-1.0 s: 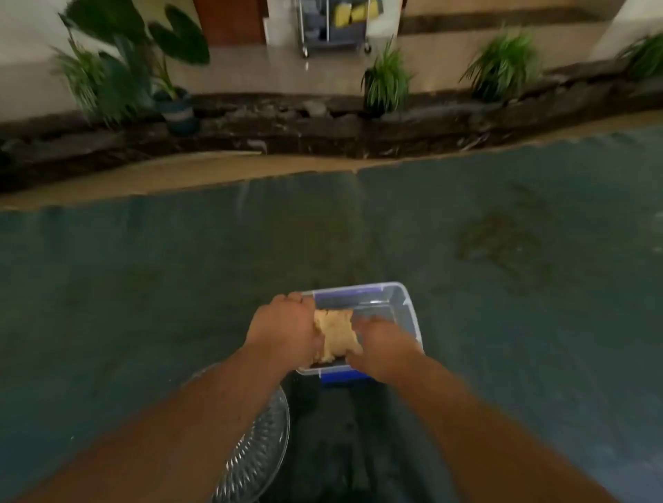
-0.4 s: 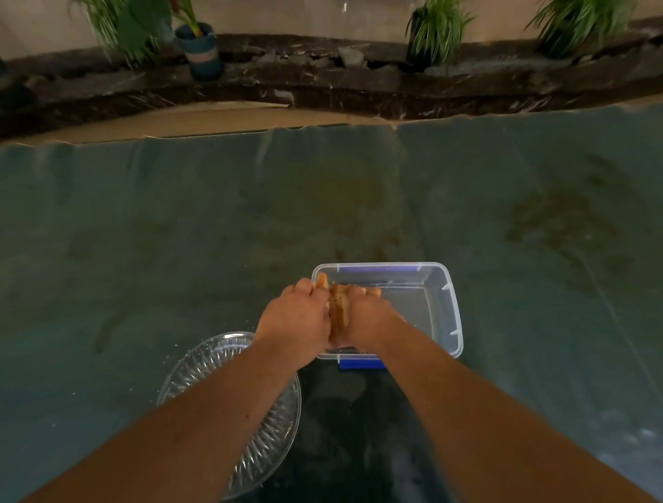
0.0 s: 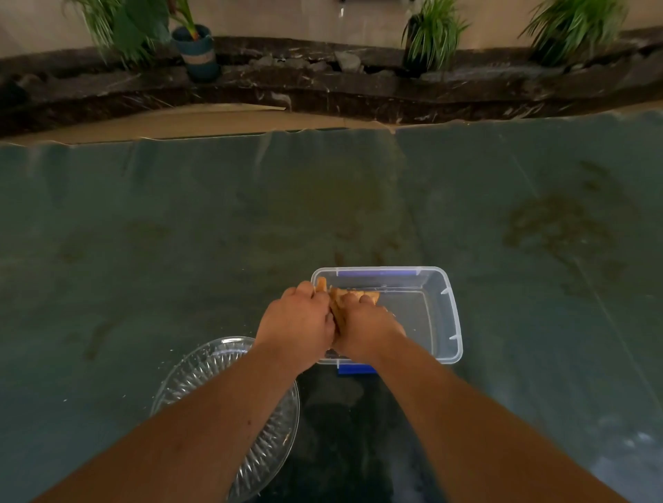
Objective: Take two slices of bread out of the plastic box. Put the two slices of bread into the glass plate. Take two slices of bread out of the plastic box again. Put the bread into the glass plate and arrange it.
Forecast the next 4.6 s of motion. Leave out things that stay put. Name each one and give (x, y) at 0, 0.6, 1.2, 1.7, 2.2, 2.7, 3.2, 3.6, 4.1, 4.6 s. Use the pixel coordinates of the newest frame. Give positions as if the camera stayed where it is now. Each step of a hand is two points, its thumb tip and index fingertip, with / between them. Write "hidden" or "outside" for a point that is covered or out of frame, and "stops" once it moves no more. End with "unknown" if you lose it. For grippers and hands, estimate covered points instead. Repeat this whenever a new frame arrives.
pale bread slice with a torn corner: (334, 311) (326, 276) (211, 349) (190, 402) (195, 389) stops
square bread slice with brown crust: (350, 305) (343, 279) (262, 344) (252, 384) (246, 378) (254, 378) stops
pale bread slice: hidden (310, 322) (310, 322) (310, 322) (310, 322) (311, 320) (317, 321) (280, 328) (184, 431) (193, 440)
light brown bread slice: hidden (327, 318) (327, 318) (327, 318) (327, 318) (326, 319) (342, 314) (332, 319) (249, 420) (238, 425)
left hand: (331, 308)/(324, 302) (344, 271)/(335, 290) (189, 350)/(199, 347) (151, 407)/(140, 375) (202, 430)/(205, 410) (317, 298)/(305, 308) (319, 307)/(310, 305) (264, 318)/(259, 317) (162, 428)/(162, 410) (197, 438)/(197, 399)
right hand: (326, 335)/(336, 300) (331, 301)/(336, 275) (257, 331)/(255, 325) (266, 374)/(273, 338) (241, 414)/(229, 383) (316, 298)/(343, 294) (350, 303)/(348, 302) (350, 310)/(344, 314) (264, 410)/(269, 403) (234, 416)/(233, 378)

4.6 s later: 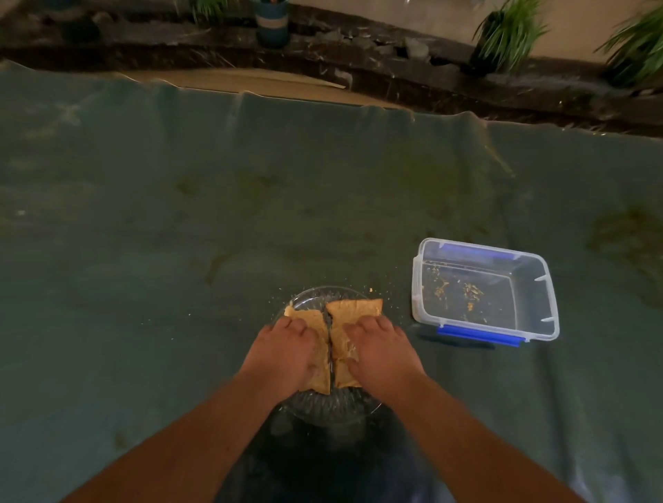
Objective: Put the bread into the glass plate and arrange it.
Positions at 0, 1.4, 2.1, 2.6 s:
pale bread slice: (310, 366) (311, 401) (310, 396) (310, 394)
light brown bread slice: (353, 360) (359, 394) (360, 375) (361, 375)
left hand: (316, 364)/(311, 333) (333, 353)/(328, 319) (317, 393)/(309, 373) (317, 384)/(309, 368)
right hand: (350, 352)/(346, 321) (347, 360)/(348, 323) (347, 395)/(346, 367) (345, 391)/(345, 362)

